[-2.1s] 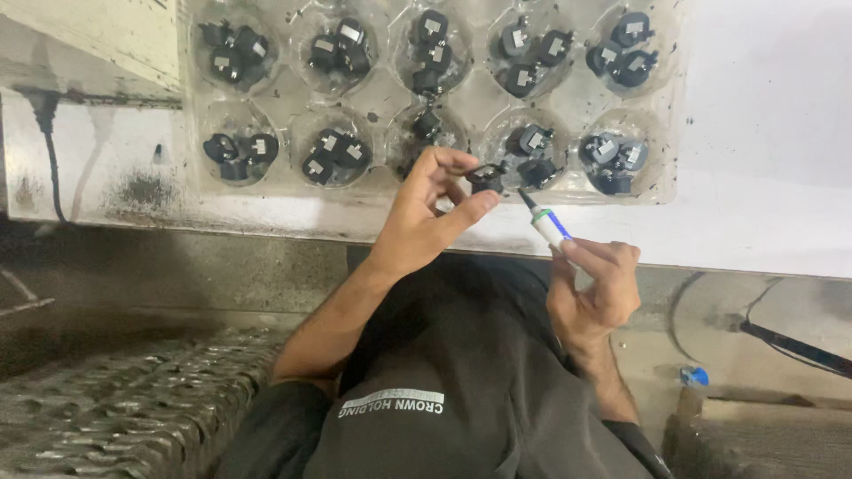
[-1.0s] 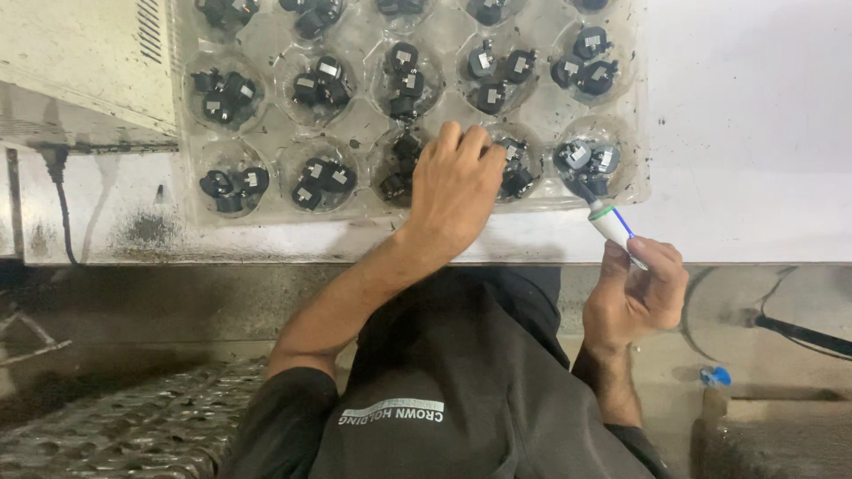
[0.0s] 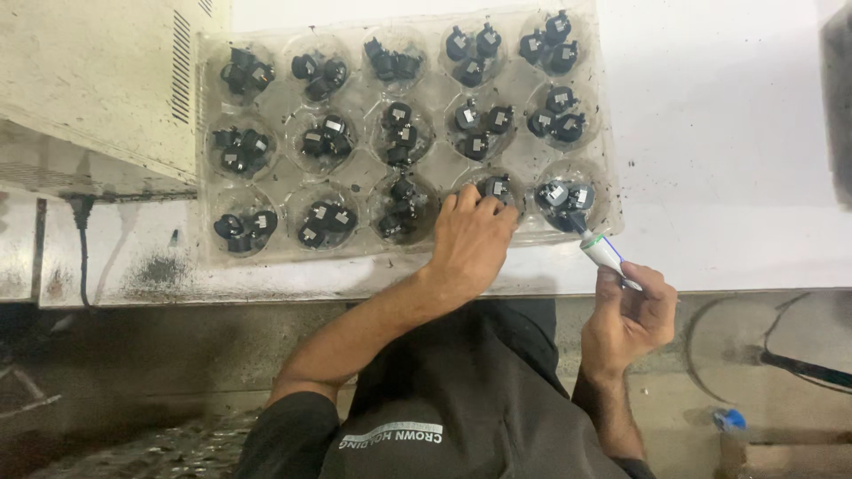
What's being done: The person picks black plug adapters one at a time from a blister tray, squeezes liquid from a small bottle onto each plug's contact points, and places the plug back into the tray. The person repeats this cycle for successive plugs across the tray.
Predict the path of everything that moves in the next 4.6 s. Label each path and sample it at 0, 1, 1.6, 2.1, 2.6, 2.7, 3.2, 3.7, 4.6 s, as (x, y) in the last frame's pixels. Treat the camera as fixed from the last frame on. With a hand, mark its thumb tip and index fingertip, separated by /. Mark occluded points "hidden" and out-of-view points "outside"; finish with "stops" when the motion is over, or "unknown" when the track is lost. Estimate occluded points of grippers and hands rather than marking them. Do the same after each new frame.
white and blue glue tube: (602, 251) (542, 254) (519, 261) (507, 260) (508, 264) (508, 264) (516, 263) (515, 262) (565, 247)
black plug adapter: (510, 246) (522, 303) (463, 212) (460, 213) (459, 214) (459, 215) (469, 232) (467, 234) (478, 225)
left hand: (511, 228)/(507, 221) (517, 321)/(523, 281) (454, 234)/(454, 195) (452, 237)/(452, 197) (452, 238)/(451, 197) (451, 239)/(453, 202) (457, 241)/(457, 235) (457, 244)/(456, 235) (480, 241)/(477, 214)
right hand: (611, 273)/(627, 269) (548, 278)/(559, 269) (526, 279)/(538, 277) (517, 277)/(525, 274) (519, 283)/(527, 279) (519, 282)/(527, 278) (526, 282)/(531, 280) (522, 281)/(529, 279) (567, 265)/(579, 260)

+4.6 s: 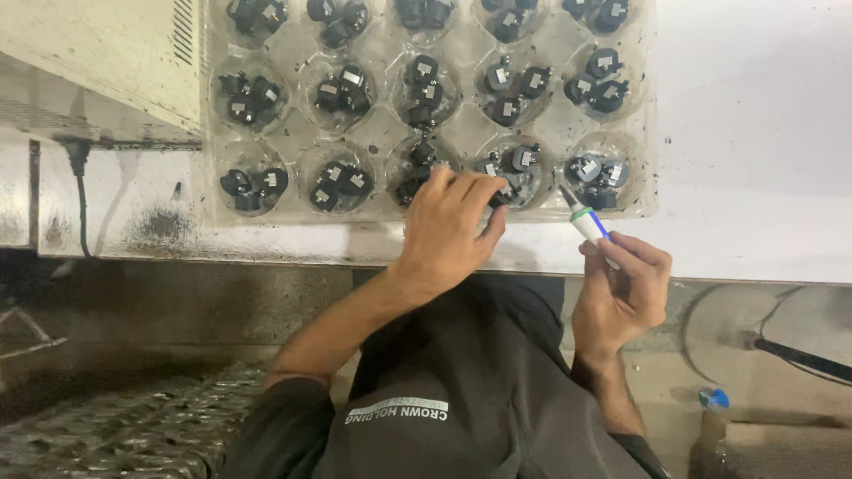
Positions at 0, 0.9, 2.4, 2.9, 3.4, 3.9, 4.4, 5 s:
white and blue glue tube: (590, 226) (633, 221) (584, 217) (572, 207) (535, 229) (527, 227) (529, 233) (546, 234)
black plug adapter: hidden hidden (573, 276) (514, 192) (477, 173) (474, 175) (477, 176) (482, 192)
left hand: (500, 215)/(501, 185) (453, 30)/(454, 2) (561, 298)/(571, 264) (497, 213)/(505, 179) (462, 199)/(469, 155) (461, 200)/(466, 156) (459, 202)/(466, 159) (466, 201)/(469, 194)
right hand: (590, 245)/(604, 241) (638, 244)/(647, 233) (593, 242)/(607, 233) (579, 228)/(596, 225) (540, 249)/(551, 250) (538, 246)/(548, 246) (537, 252)/(547, 253) (552, 250)/(565, 257)

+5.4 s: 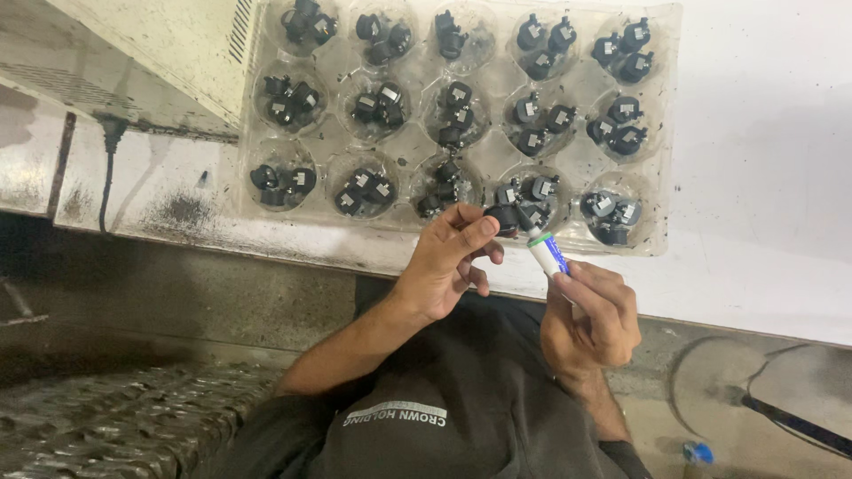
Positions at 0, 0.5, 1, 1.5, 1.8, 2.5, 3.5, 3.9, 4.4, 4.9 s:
white and blue glue tube: (549, 254) (545, 255) (544, 259) (540, 262) (583, 262) (623, 266) (627, 260) (607, 266) (592, 254) (581, 260)
black plug adapter: (502, 218) (500, 219) (499, 220) (492, 211) (468, 108) (479, 26) stops
black plug adapter: hidden hidden hidden hidden hidden hidden (437, 29) (527, 178) (559, 308) (507, 192)
left hand: (487, 225)/(485, 220) (484, 226)/(482, 219) (482, 227)/(483, 222) (470, 209)/(481, 221) (483, 114)/(478, 89) (460, 5)/outside (449, 46)/(438, 20) (517, 197)/(533, 166) (539, 319)/(547, 289) (492, 212)/(501, 175)
right hand: (551, 274)/(564, 278) (552, 276)/(562, 279) (548, 278)/(559, 282) (547, 283)/(555, 282) (583, 282)/(597, 282) (626, 280)/(644, 274) (631, 282)/(649, 265) (611, 278)/(630, 271) (595, 277)/(616, 262) (584, 273)/(605, 268)

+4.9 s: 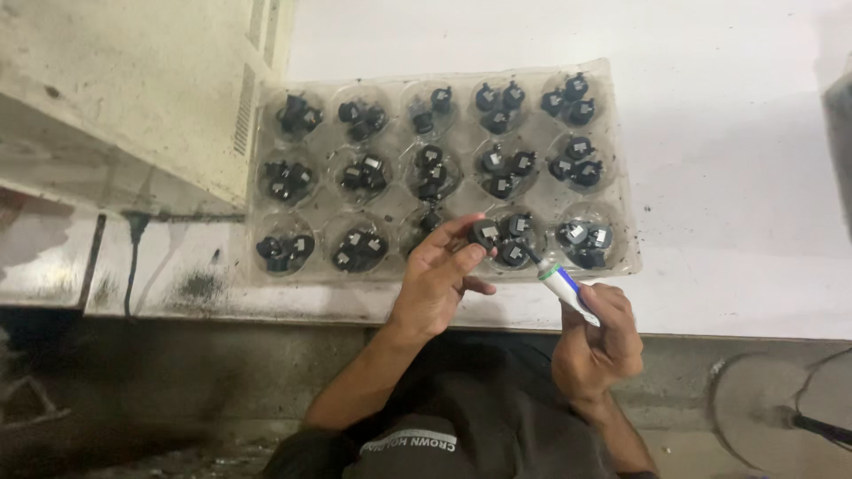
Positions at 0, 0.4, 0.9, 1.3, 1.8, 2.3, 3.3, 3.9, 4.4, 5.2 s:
white and blue glue tube: (563, 286) (532, 284) (531, 283) (532, 286) (532, 288) (560, 279) (540, 291) (533, 287) (531, 286) (525, 290)
black plug adapter: (486, 233) (482, 232) (483, 234) (483, 237) (484, 240) (483, 246) (487, 258) (487, 257) (485, 257) (479, 259)
left hand: (475, 252)/(479, 218) (474, 253)/(478, 215) (475, 257)/(477, 220) (475, 258)/(476, 222) (476, 258)/(481, 228) (472, 257)/(478, 237) (470, 267)/(478, 251) (476, 271)/(479, 254) (475, 269)/(477, 254) (463, 261)/(472, 258)
right hand: (569, 298)/(585, 290) (543, 299)/(553, 289) (546, 298)/(553, 293) (544, 300)/(552, 295) (546, 304)/(552, 299) (571, 295)/(589, 286) (548, 306)/(556, 309) (541, 305)/(548, 304) (540, 304)/(548, 303) (533, 308)/(539, 305)

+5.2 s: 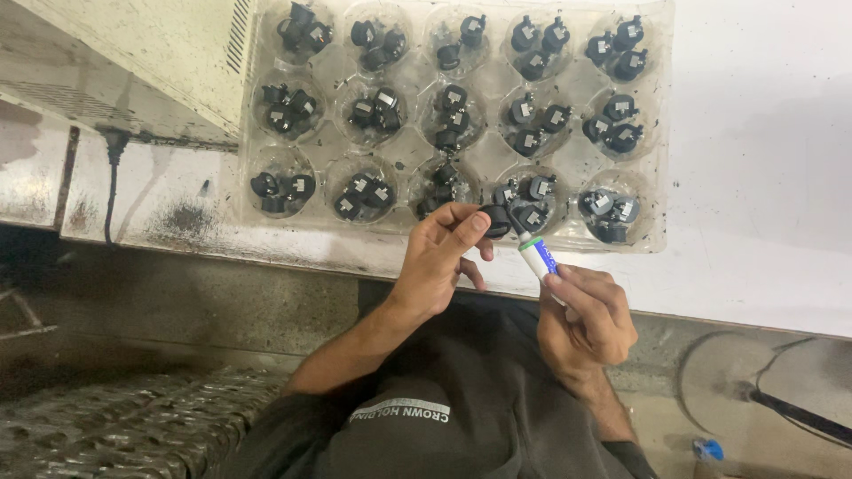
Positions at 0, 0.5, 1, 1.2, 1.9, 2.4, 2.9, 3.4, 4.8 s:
white and blue glue tube: (539, 259) (558, 251) (586, 251) (588, 246) (601, 235) (572, 216) (580, 216) (521, 255) (514, 223)
black plug adapter: (494, 221) (446, 126) (444, 22) (443, 25) (442, 37) stops
small clear nozzle cap: (204, 186) (204, 186) (204, 186) (204, 186) (204, 186) (215, 186) (225, 186) (424, 185) (481, 197)
left hand: (476, 221)/(485, 218) (456, 129)/(453, 115) (459, 25)/(443, 15) (456, 27)/(440, 22) (383, 112)/(367, 98) (218, 174)/(195, 165) (234, 177)/(226, 172) (433, 201)/(439, 192) (512, 239)/(503, 206)
right hand: (544, 278)/(553, 277) (564, 272)/(573, 265) (591, 273)/(601, 265) (593, 268)/(606, 262) (604, 257)/(613, 254) (576, 231)/(586, 227) (582, 236)/(594, 234) (529, 264)/(542, 273) (555, 232)/(537, 222)

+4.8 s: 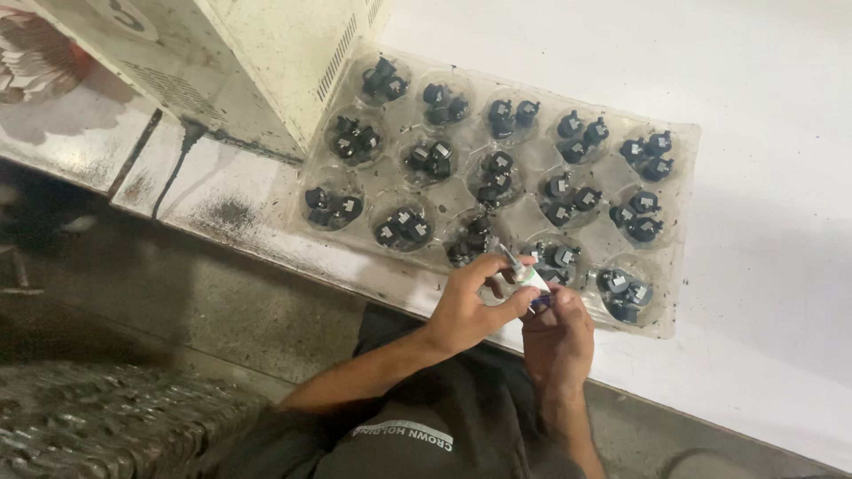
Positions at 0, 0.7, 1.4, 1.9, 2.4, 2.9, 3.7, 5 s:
white and blue glue tube: (532, 283) (527, 283) (516, 282) (511, 286) (510, 291) (528, 288) (526, 284) (520, 261)
small clear nozzle cap: (506, 253) (520, 261) (495, 246) (498, 251) (506, 255) (537, 256) (529, 248) (528, 240)
left hand: (531, 297)/(528, 264) (529, 299)/(526, 264) (519, 298)/(519, 268) (516, 300)/(518, 268) (518, 311)/(523, 271) (522, 316)/(513, 304) (518, 311)/(505, 312) (511, 278)/(509, 270)
right hand: (568, 301)/(553, 288) (529, 298)/(514, 289) (523, 305)/(515, 295) (518, 309)/(515, 301) (514, 314)/(511, 311) (526, 309)/(525, 299) (532, 310)/(520, 309) (522, 279)/(519, 272)

